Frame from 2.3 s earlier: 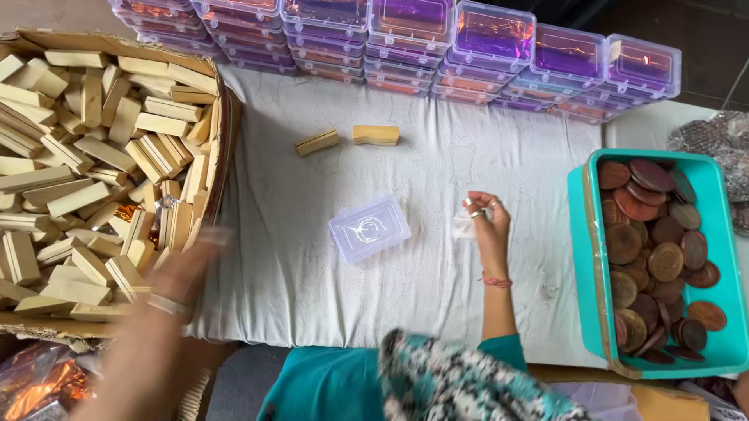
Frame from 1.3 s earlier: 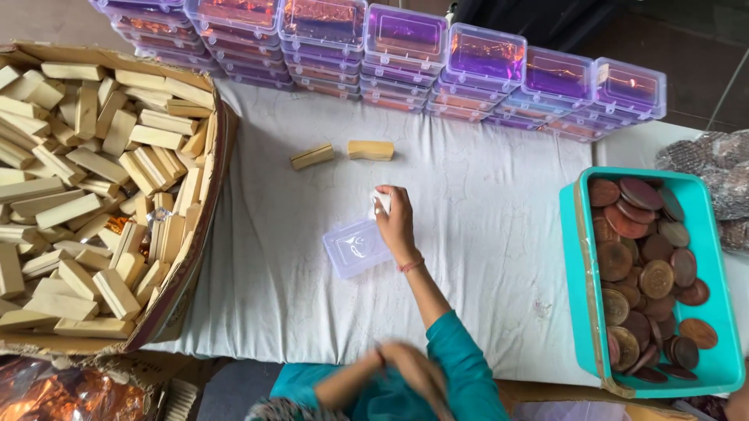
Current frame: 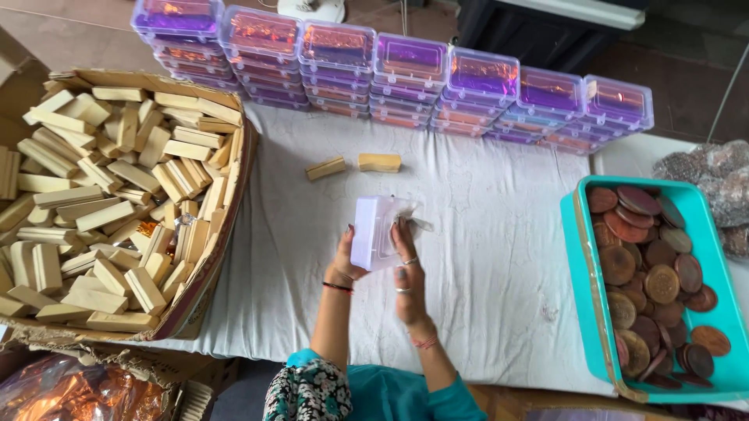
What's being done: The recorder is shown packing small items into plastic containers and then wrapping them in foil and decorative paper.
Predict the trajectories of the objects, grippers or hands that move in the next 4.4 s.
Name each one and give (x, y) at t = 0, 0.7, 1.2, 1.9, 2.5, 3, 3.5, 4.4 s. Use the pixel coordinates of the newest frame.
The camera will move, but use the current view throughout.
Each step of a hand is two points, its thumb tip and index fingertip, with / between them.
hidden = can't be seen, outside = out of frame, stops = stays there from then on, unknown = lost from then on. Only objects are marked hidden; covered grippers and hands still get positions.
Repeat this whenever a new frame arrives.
translucent lilac hinged plastic box: (377, 232) (363, 249) (389, 242) (375, 229) (386, 254) (388, 274) (397, 278) (394, 254)
small white wiping cloth: (412, 221) (382, 236) (379, 262) (403, 232) (406, 250) (396, 243) (419, 247) (438, 233)
left hand: (352, 229)/(387, 223) (340, 228)/(374, 218) (345, 228)/(386, 220) (330, 225)/(377, 218) (368, 249)/(385, 217) (381, 273)/(391, 240) (381, 264)/(396, 243) (371, 267)/(386, 226)
right hand: (400, 264)/(395, 226) (377, 263)/(382, 232) (357, 290)/(356, 259) (390, 257)/(386, 235) (397, 251)/(395, 226) (403, 239)/(397, 220) (422, 252)/(421, 229) (432, 245)/(433, 232)

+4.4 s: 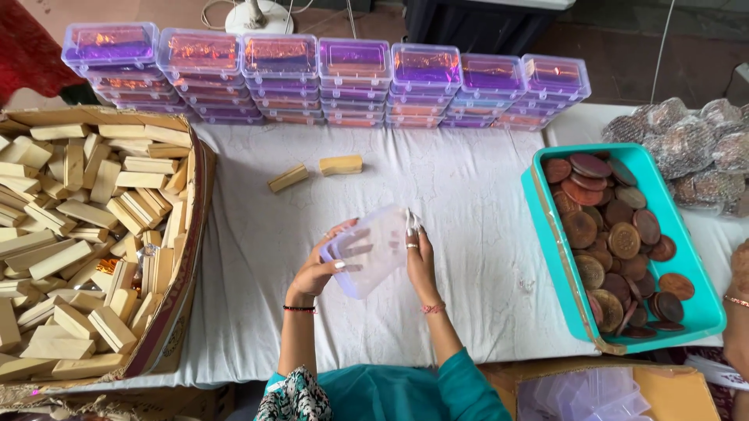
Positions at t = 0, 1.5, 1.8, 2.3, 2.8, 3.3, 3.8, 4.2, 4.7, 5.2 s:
translucent lilac hinged plastic box: (369, 250) (370, 239) (365, 233) (380, 246) (373, 231) (382, 219) (390, 222) (399, 235) (377, 234) (381, 286)
small white wiping cloth: (412, 222) (412, 225) (424, 240) (408, 223) (413, 230) (344, 250) (369, 235) (446, 219) (431, 221) (391, 216)
left hand: (346, 267)/(356, 224) (353, 253)/(328, 216) (344, 240)/(318, 216) (362, 263)/(349, 219) (362, 251)/(340, 217) (341, 232)/(355, 232) (349, 231)/(378, 232) (363, 234)/(386, 239) (367, 264)/(335, 213) (366, 307)/(359, 222)
right hand: (408, 236)/(407, 222) (423, 235)/(406, 226) (413, 245)/(417, 233) (414, 233)/(414, 216) (410, 244)/(422, 222) (370, 259)/(365, 241) (375, 255)/(376, 240) (444, 230)/(447, 211) (438, 229)/(437, 222) (397, 225)/(393, 209)

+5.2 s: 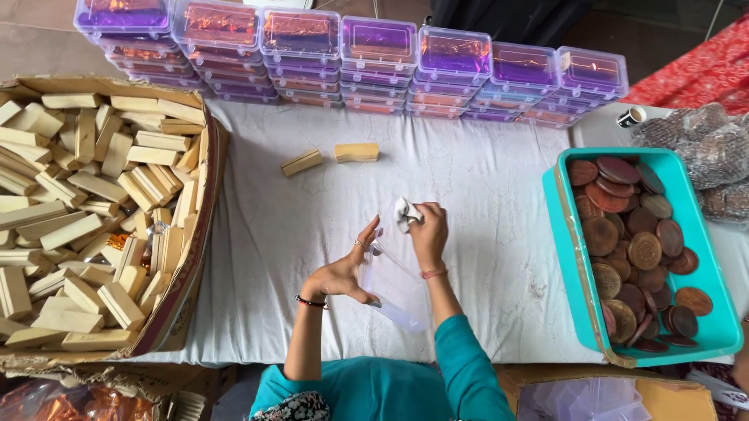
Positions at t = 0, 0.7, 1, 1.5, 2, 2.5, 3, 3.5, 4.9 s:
translucent lilac hinged plastic box: (392, 284) (389, 271) (381, 260) (383, 248) (383, 242) (386, 243) (382, 237) (375, 241) (336, 218)
small white wiping cloth: (406, 213) (391, 204) (399, 218) (380, 234) (379, 252) (378, 261) (387, 267) (432, 270) (384, 295)
left hand: (376, 304)/(374, 217) (370, 302)/(369, 214) (361, 299)/(359, 211) (360, 288)/(343, 200) (364, 284)/(342, 198) (371, 278)/(344, 195) (363, 279)/(338, 195) (357, 275)/(335, 226) unknown
right hand: (410, 223)/(408, 206) (392, 217)/(392, 203) (397, 221)/(397, 216) (391, 244)/(386, 236) (384, 260)/(378, 256) (384, 269)/(380, 266) (392, 275)/(384, 271) (449, 266)/(444, 256) (390, 287)/(396, 263)

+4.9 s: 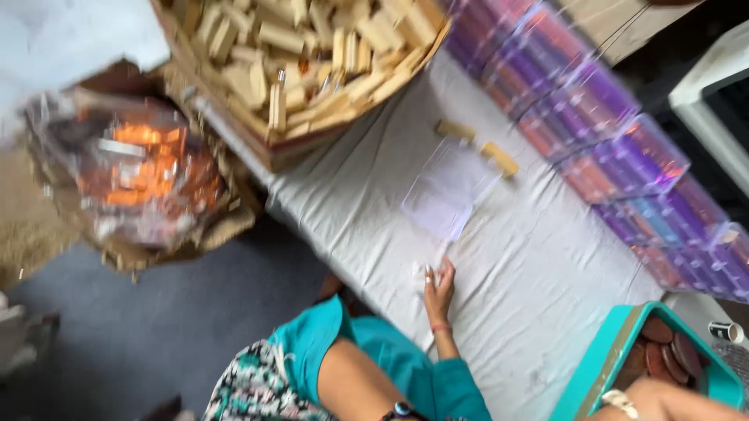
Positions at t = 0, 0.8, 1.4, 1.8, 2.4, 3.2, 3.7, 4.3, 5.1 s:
translucent lilac hinged plastic box: (449, 191) (449, 191) (449, 191) (449, 191) (449, 191) (423, 181) (401, 158) stops
small white wiping cloth: (420, 276) (368, 181) (308, 153) (269, 135) stops
silver and orange foil sheet: hidden hidden hidden hidden (417, 233) (445, 252) (436, 231) (427, 232) (429, 234)
pale wooden block: (500, 159) (500, 159) (500, 159) (500, 159) (500, 159) (500, 159) (500, 159) (500, 159) (489, 191)
right hand: (430, 274)/(448, 261) (373, 194)/(373, 181) (252, 160)/(265, 153) (362, 219)/(370, 205) (436, 244)/(434, 241) (466, 260)/(476, 262) (455, 238)/(462, 234) (479, 224)/(490, 217) (485, 207)/(498, 197)

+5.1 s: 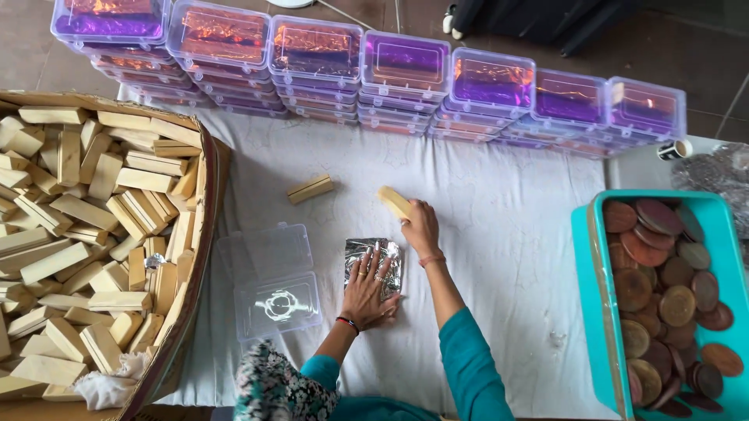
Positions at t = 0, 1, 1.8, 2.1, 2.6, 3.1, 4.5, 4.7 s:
silver and orange foil sheet: (373, 269) (373, 269) (377, 302) (376, 304) (375, 305) (377, 315) (373, 311) (372, 309)
pale wooden block: (397, 203) (374, 274) (381, 277) (382, 285) (379, 295) (378, 301) hidden hidden
left hand: (400, 294)/(391, 258) (380, 304)/(370, 279) (362, 287)/(364, 267) (361, 292)/(365, 273) (362, 303)/(365, 284) (373, 313)/(364, 278) (364, 356)/(363, 320) (357, 352)/(361, 328)
right hand: (404, 218)/(409, 201) (396, 285)/(386, 265) (397, 263)/(403, 252) (397, 270)/(399, 261) (391, 300)/(395, 286) (391, 310)/(392, 295) (392, 310)/(386, 299) (390, 309)/(386, 299)

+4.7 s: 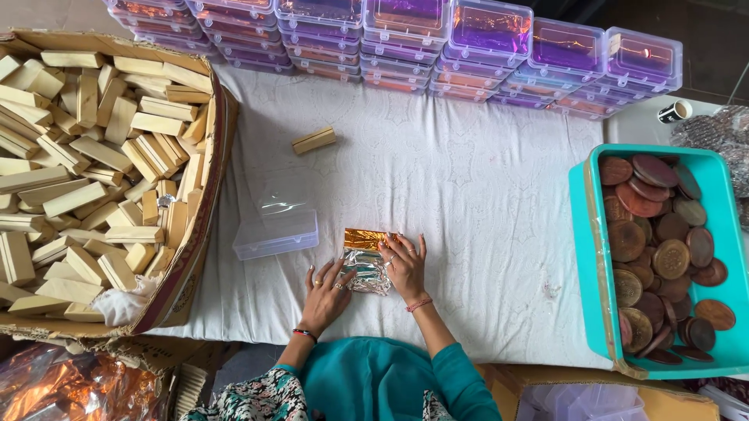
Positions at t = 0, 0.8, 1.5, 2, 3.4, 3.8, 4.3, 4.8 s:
silver and orange foil sheet: (367, 260) (376, 247) (376, 244) (376, 243) (377, 268) (377, 270) (375, 275) (377, 286)
left hand: (352, 295)/(356, 271) (365, 259)/(365, 254) (365, 250)/(367, 244) (366, 237)/(364, 235) (361, 262)/(365, 259) (360, 263)/(364, 257) (361, 281)/(363, 273) (366, 301)/(367, 274)
right hand: (384, 254)/(380, 244) (382, 276)/(380, 250) (386, 253)/(382, 246) (386, 238)/(391, 228) (389, 272)/(390, 270) (392, 268)/(394, 260) (387, 285)/(389, 274) (389, 298)/(384, 268)

